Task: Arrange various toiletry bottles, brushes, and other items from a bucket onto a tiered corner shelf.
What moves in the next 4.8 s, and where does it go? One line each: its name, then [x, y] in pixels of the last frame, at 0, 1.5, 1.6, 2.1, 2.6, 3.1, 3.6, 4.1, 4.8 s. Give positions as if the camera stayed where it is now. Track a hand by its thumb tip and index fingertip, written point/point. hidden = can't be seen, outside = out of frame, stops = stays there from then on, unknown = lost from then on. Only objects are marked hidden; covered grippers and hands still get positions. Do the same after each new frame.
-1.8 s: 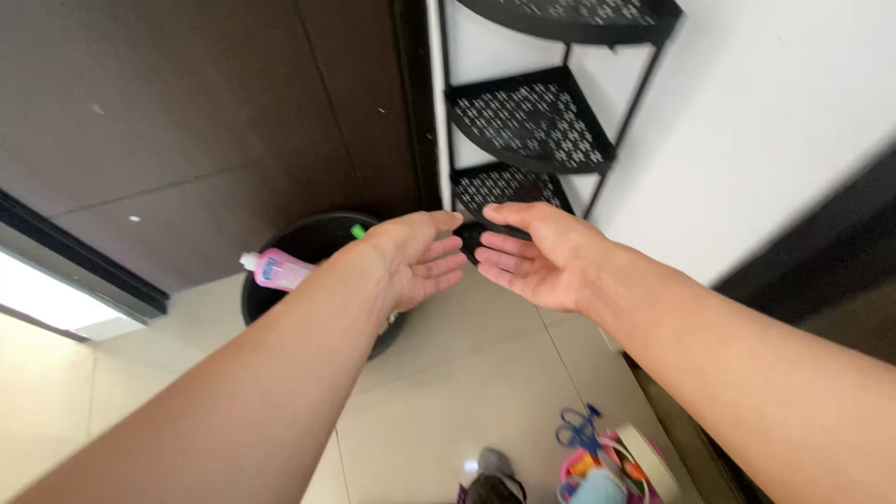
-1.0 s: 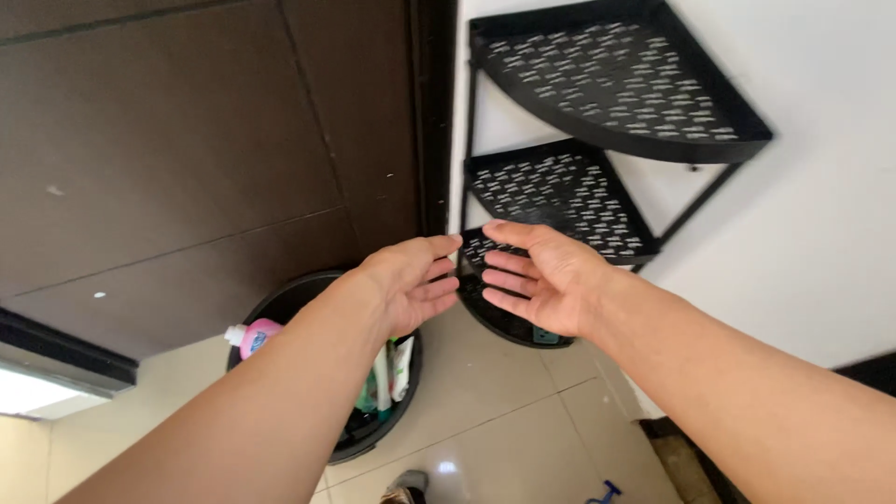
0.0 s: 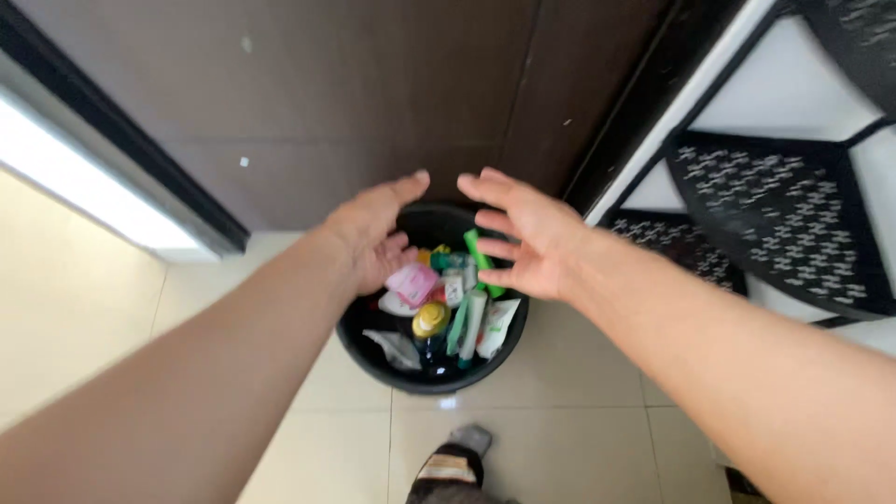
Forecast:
pink SoSoft detergent bottle: [410, 281] [387, 279] [389, 278] [394, 269] [389, 273] [424, 269] [424, 273] [425, 270] [497, 200]
green shampoo bottle: [483, 263] [483, 263] [483, 263] [483, 263] [483, 263] [483, 263] [458, 301] [453, 298] [559, 244]
left hand: [425, 175]/[408, 192] [398, 276]/[385, 280] [403, 279]/[397, 277] [411, 273]/[403, 274] [409, 271]/[407, 274] [440, 286]/[415, 271] [442, 285]/[420, 276] [441, 282]/[418, 272] [516, 231]/[477, 208]
right hand: [463, 185]/[485, 174] [424, 280]/[431, 267] [425, 283]/[428, 276] [419, 293]/[417, 275] [422, 307]/[411, 280] [463, 299]/[460, 267] [479, 294]/[478, 280] [455, 291]/[471, 265] [530, 249]/[539, 221]

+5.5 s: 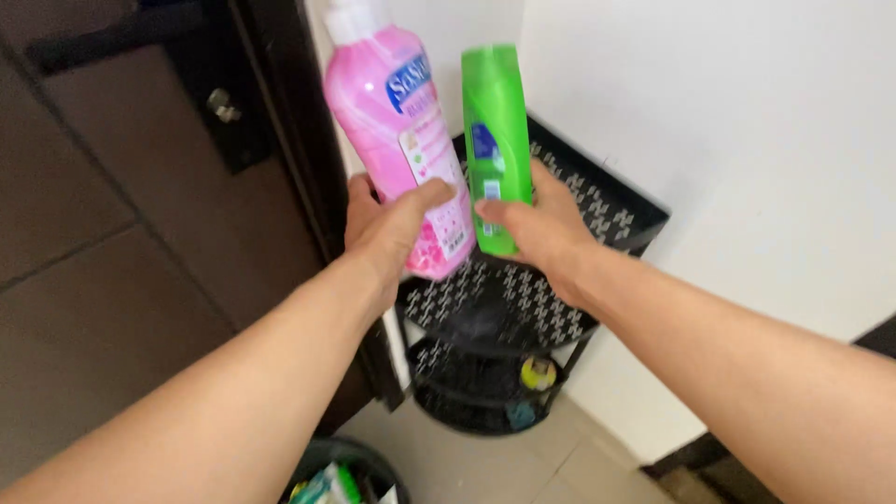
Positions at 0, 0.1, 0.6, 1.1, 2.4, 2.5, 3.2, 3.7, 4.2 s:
pink SoSoft detergent bottle: [403, 147] [433, 124] [485, 108] [501, 92] [508, 107] [508, 103] [501, 104] [508, 107] [503, 80]
green shampoo bottle: [497, 148] [523, 130] [559, 110] [568, 101] [575, 117] [574, 117] [572, 119] [573, 124] [562, 94]
left hand: [453, 185]/[396, 176] [476, 167]/[422, 158] [521, 139]/[472, 139] [533, 132]/[482, 120] [531, 154]/[484, 140] [527, 151]/[483, 136] [510, 159]/[471, 135] [510, 176]/[463, 146] [458, 160]/[432, 148]
right hand: [479, 207]/[489, 170] [502, 188]/[509, 155] [547, 159]/[549, 139] [557, 144]/[562, 124] [556, 161]/[564, 132] [558, 160]/[564, 133] [562, 163]/[579, 143] [564, 167]/[601, 146] [518, 169]/[530, 173]

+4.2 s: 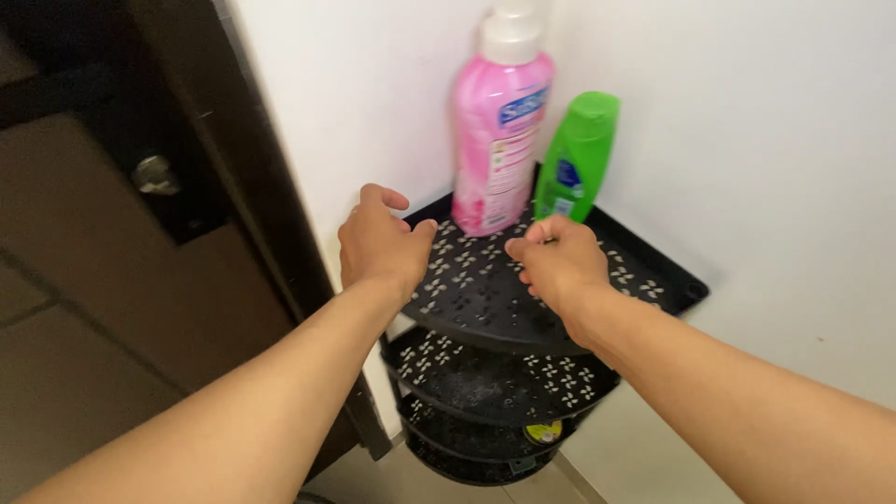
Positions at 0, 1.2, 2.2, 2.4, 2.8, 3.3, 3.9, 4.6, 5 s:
left hand: [431, 231]/[400, 210] outside outside outside outside outside outside outside outside
right hand: [509, 247]/[525, 253] outside outside outside outside outside outside outside outside

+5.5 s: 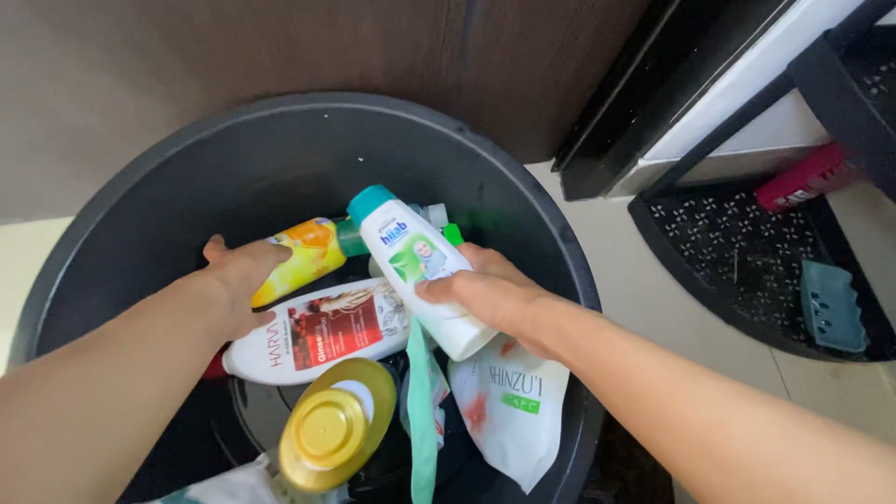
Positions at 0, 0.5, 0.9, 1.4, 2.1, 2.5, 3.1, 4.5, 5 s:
white Hijab shampoo bottle with teal cap: [419, 272] [430, 276] [444, 271] outside hidden hidden hidden hidden hidden
yellow-orange pump bottle: [295, 256] [310, 264] [307, 278] [218, 5] hidden hidden hidden hidden hidden
left hand: [287, 254]/[212, 242] [322, 322]/[256, 257] [328, 289]/[295, 299] [315, 189]/[326, 163] unknown
right hand: [416, 289]/[427, 275] [428, 292]/[434, 279] [446, 285]/[447, 275] [619, 145]/[580, 112] unknown

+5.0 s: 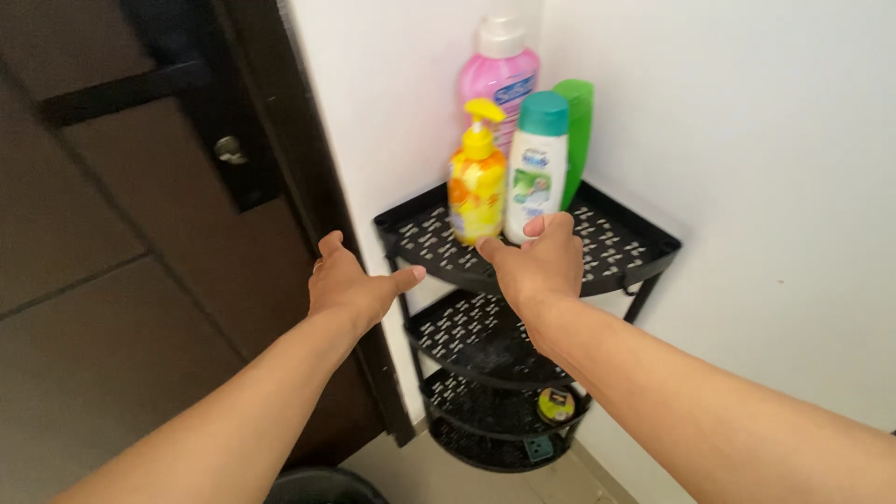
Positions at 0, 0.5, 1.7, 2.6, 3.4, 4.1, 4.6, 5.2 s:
left hand: [421, 277]/[329, 237] [234, 381]/[120, 360] outside outside outside outside outside outside
right hand: [482, 247]/[531, 236] [269, 372]/[331, 300] outside outside outside outside outside outside

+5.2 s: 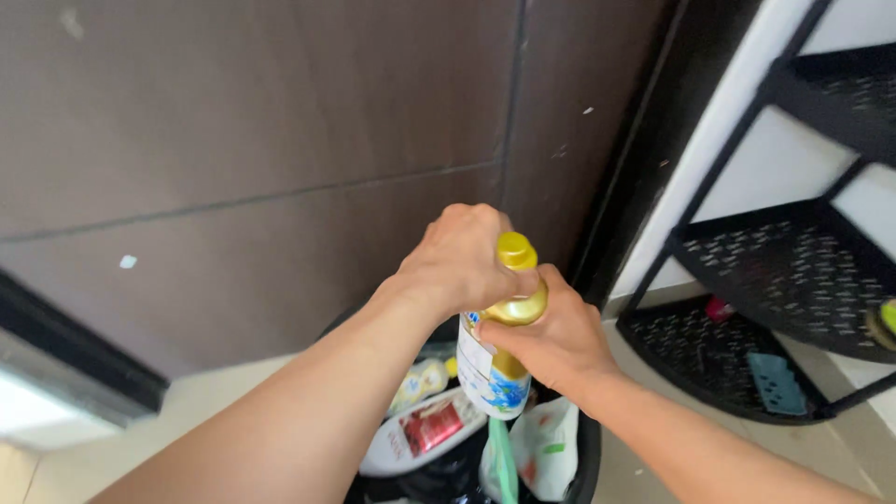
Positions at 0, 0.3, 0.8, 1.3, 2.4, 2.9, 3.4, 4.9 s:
large gold bottle with blue and white label: [500, 333] [620, 305] outside outside [865, 188] [868, 191] [852, 198] [830, 163]
left hand: [528, 288]/[502, 258] [656, 262]/[634, 219] outside/[789, 200] outside/[856, 190] [845, 181]/[799, 161] [845, 183]/[809, 171] [817, 195]/[804, 162] [795, 197]/[760, 132]
right hand: [477, 328]/[514, 289] [581, 296]/[609, 258] [866, 293]/[884, 238] outside [825, 186]/[874, 159] [824, 189]/[893, 167] [814, 223]/[868, 193] [806, 221]/[789, 195]

